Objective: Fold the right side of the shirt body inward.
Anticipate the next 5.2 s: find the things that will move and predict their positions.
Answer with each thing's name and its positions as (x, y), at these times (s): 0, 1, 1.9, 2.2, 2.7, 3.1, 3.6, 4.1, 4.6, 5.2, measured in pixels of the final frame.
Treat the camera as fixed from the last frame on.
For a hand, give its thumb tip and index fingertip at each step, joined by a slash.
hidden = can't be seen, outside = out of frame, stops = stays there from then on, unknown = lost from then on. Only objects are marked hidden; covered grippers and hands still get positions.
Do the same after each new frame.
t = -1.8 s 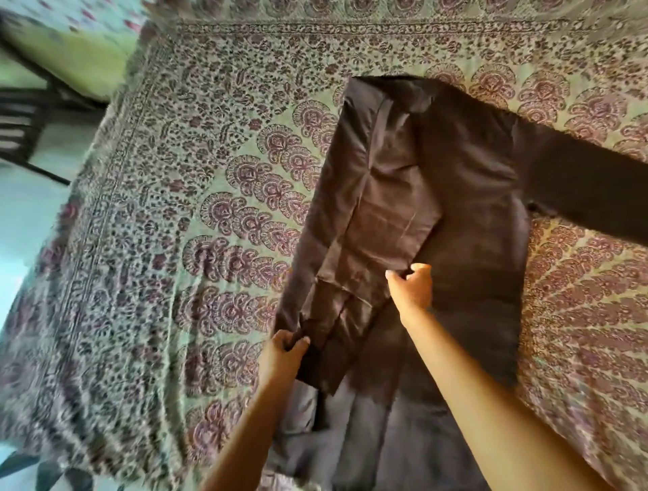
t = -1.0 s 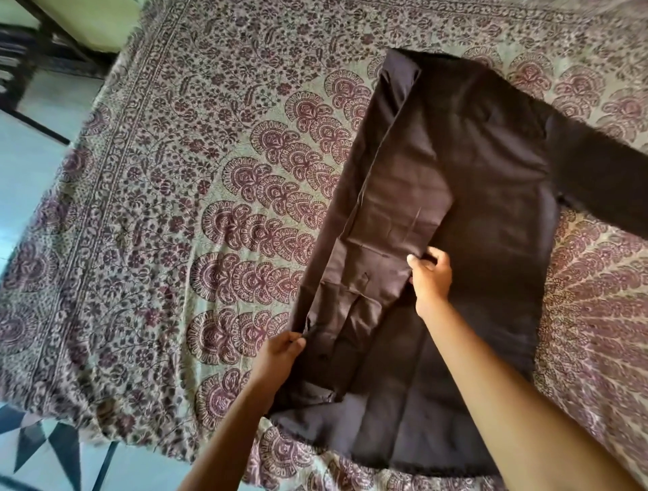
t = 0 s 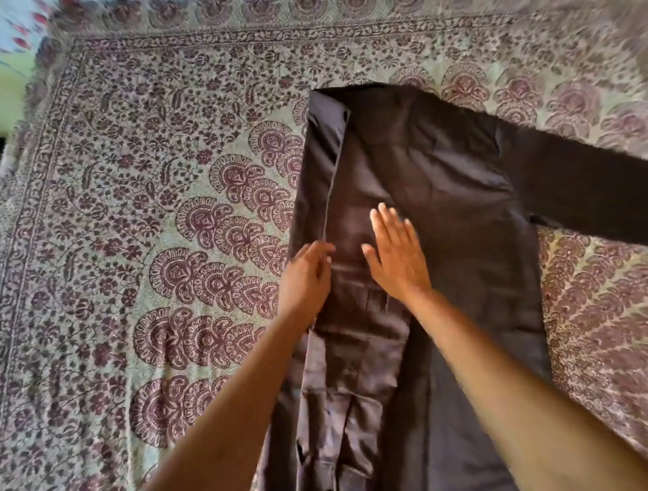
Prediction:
dark brown long-sleeved shirt: (417, 278) (421, 271) (413, 281) (414, 293) (410, 300) (412, 297) (417, 306) (417, 306) (417, 306) (405, 293)
left hand: (327, 255)/(333, 248) (360, 144)/(363, 119) (358, 358)/(376, 327) outside outside outside/(335, 460) (336, 466)/(340, 430) (479, 401)/(477, 380) outside/(539, 434) (506, 462)/(481, 423)
right hand: (365, 246)/(375, 215) (361, 204)/(370, 178) (374, 290)/(377, 255) (373, 288)/(379, 253) (374, 366)/(382, 325) (378, 454)/(381, 403) (407, 439)/(409, 395) (536, 317)/(543, 298) (533, 259)/(521, 247) (523, 241)/(526, 208)

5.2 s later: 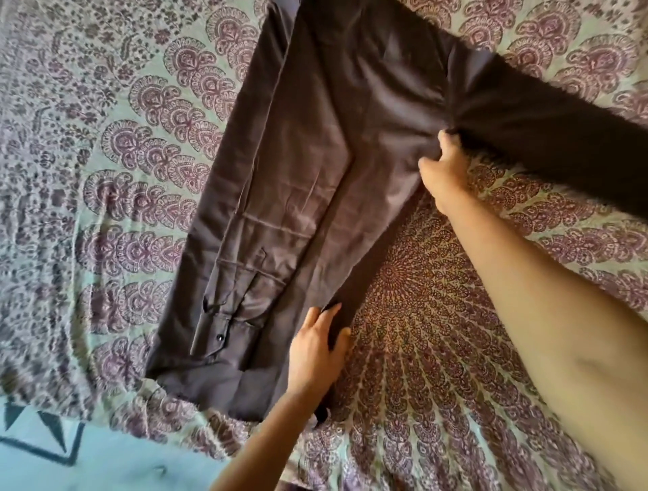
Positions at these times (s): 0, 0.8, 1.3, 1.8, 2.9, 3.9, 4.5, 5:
dark brown long-sleeved shirt: (314, 192) (273, 202) (292, 200) (299, 203) (277, 212) (284, 207) (290, 185) (301, 164)
left hand: (343, 328)/(341, 302) (262, 359)/(267, 335) (271, 362)/(280, 342) (274, 365)/(286, 345) (278, 396)/(271, 360) (298, 236)/(287, 218) (409, 181)/(411, 165) (409, 125)/(408, 124)
right hand: (427, 158)/(444, 128) (329, 190)/(325, 161) (394, 176)/(402, 156) (433, 148)/(460, 126) (317, 187)/(315, 160) (333, 276)/(348, 278) (540, 210)/(543, 207) (590, 90)/(572, 94)

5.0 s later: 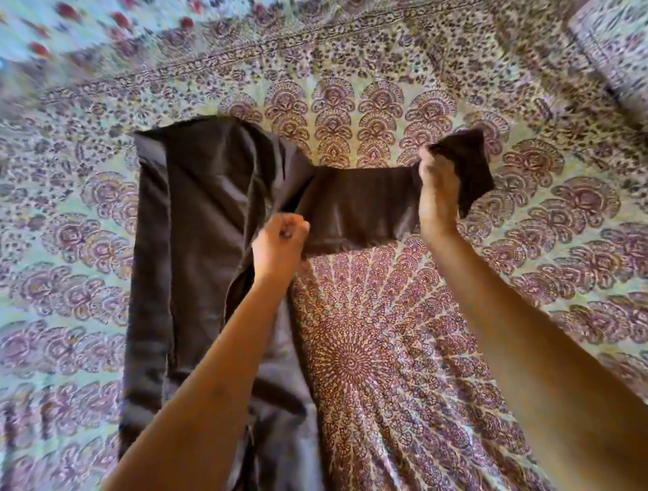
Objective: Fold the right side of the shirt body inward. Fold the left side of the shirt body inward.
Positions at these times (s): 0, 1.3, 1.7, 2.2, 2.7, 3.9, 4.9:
dark brown long-sleeved shirt: (213, 304) (224, 300) (222, 282) (224, 275) (221, 262) (226, 261) (217, 284)
left hand: (302, 224)/(302, 223) (199, 177)/(198, 157) (177, 144)/(169, 136) (182, 153)/(179, 133) (188, 137)/(190, 137) (179, 156)/(163, 153) (193, 201)/(200, 191)
right hand: (429, 152)/(419, 153) (262, 223)/(279, 214) (271, 222)/(280, 227) (255, 149)/(240, 123) (241, 114)/(249, 115) (213, 164)/(211, 138) (248, 233)/(254, 204)

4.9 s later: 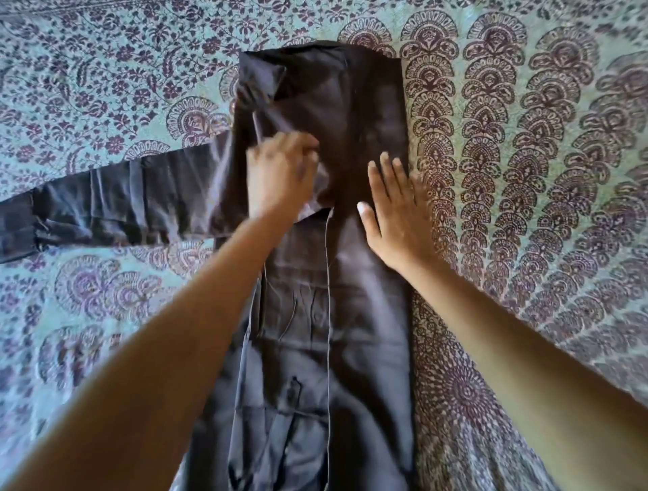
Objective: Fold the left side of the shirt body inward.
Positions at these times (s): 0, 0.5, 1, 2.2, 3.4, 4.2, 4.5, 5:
dark brown long-sleeved shirt: (319, 263) (312, 279) (310, 309) (303, 315) (300, 253) (325, 367) (311, 356) (304, 342)
left hand: (313, 155)/(316, 143) (379, 298)/(386, 263) (376, 481)/(393, 429) (283, 376)/(294, 351) (49, 167)/(56, 161) outside outside outside
right hand: (363, 207)/(373, 171) (389, 242)/(382, 210) (374, 306)/(367, 265) (366, 296)/(363, 268) (232, 191)/(240, 177) (397, 334)/(388, 311) (386, 388)/(385, 367) outside/(398, 482)

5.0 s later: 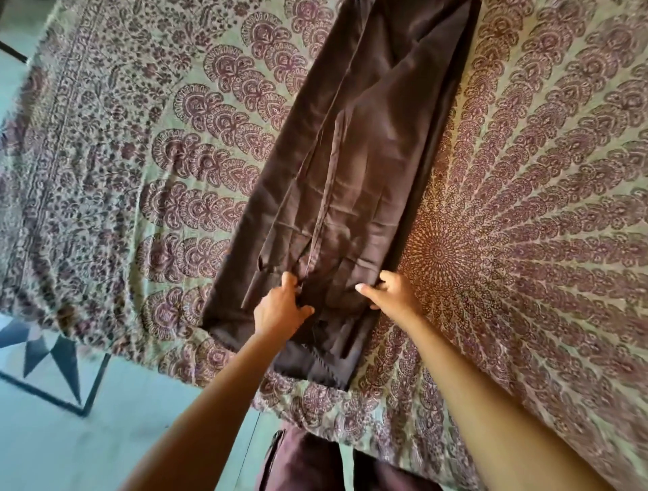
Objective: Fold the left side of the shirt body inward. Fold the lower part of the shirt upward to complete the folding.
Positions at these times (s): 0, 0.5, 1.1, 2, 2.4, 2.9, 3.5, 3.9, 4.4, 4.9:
dark brown long-sleeved shirt: (344, 172) (342, 176) (354, 161) (368, 122) (368, 123) (367, 138) (350, 169) (343, 169) (331, 175) (330, 191)
left hand: (311, 308)/(292, 289) (306, 296)/(285, 290) (382, 113)/(386, 96) (437, 53)/(448, 29) (435, 44)/(439, 12) (368, 34)/(354, 11) (329, 184)/(322, 166) (304, 284)/(319, 266) (229, 314)/(250, 315) (199, 293)/(240, 302)
right hand: (352, 287)/(370, 296) (365, 274)/(385, 291) (387, 140)/(404, 121) (392, 143)/(418, 120) (393, 143)/(418, 120) (393, 143)/(418, 118) (356, 228)/(366, 204) (335, 287)/(344, 258) (320, 365)/(331, 344) (371, 372)/(337, 333)

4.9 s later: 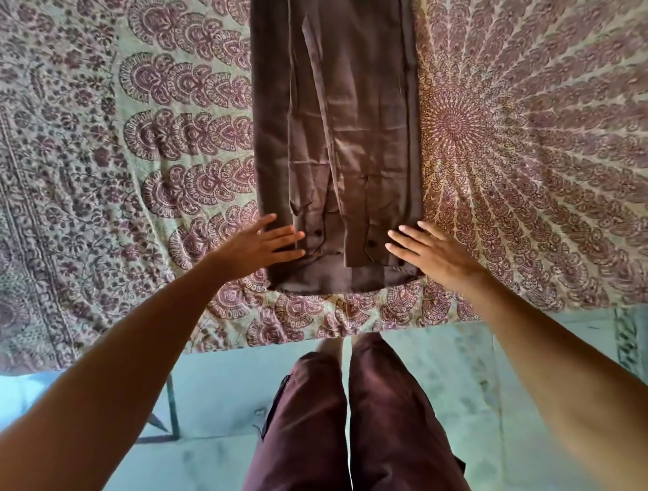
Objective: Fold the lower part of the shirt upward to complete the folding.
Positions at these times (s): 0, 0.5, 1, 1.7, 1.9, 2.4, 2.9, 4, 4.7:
dark brown long-sleeved shirt: (336, 101) (337, 70) (332, 24) (333, 10) (334, 3) (331, 15) stops
left hand: (250, 261)/(292, 252) (273, 184)/(288, 188) (259, 63)/(264, 52) (248, 42)/(232, 48) (269, 33)/(252, 14) (261, 44)/(243, 23) (278, 115)/(267, 91) (266, 62)/(256, 38) (252, 128)/(276, 111)
right hand: (435, 257)/(391, 238) (405, 163)/(399, 174) (406, 37)/(400, 51) (403, 26)/(415, 33) (394, 24)/(408, 3) (362, 58)/(378, 31) (363, 116)/(370, 84) (392, 54)/(404, 27) (430, 114)/(394, 91)

